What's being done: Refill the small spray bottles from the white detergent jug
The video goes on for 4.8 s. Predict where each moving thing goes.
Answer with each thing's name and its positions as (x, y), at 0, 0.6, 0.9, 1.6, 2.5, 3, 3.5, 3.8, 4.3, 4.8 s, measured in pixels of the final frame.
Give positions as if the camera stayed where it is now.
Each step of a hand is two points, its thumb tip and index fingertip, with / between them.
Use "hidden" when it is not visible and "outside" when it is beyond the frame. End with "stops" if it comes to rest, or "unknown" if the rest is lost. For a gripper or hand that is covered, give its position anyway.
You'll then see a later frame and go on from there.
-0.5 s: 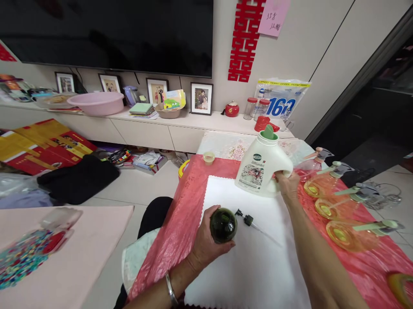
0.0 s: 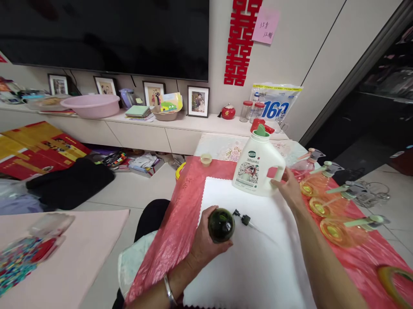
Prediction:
dark pump head with tube: (245, 220) (245, 218) (256, 216) (269, 206) (227, 212) (226, 212) (226, 210) (226, 211) (228, 211) (225, 215)
right hand: (275, 178)/(279, 169) (245, 223)/(244, 217) (252, 219)/(253, 213) (271, 209)/(278, 199) (266, 193)/(269, 183) (272, 167)/(275, 169) (275, 174)/(279, 178) (283, 185)/(291, 178) (232, 220)/(233, 206) (223, 219)/(223, 208)

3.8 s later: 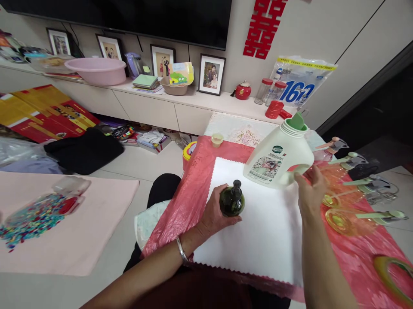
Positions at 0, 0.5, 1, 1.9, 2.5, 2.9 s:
left hand: (242, 221)/(226, 186) (243, 221)/(225, 185) (245, 222)/(228, 186) (247, 223)/(232, 186) (246, 222)/(235, 187) (245, 223)/(232, 185)
right hand: (297, 173)/(306, 167) (244, 199)/(245, 186) (235, 197)/(235, 188) (234, 198)/(246, 177) (232, 198)/(251, 175) (235, 198)/(251, 173)

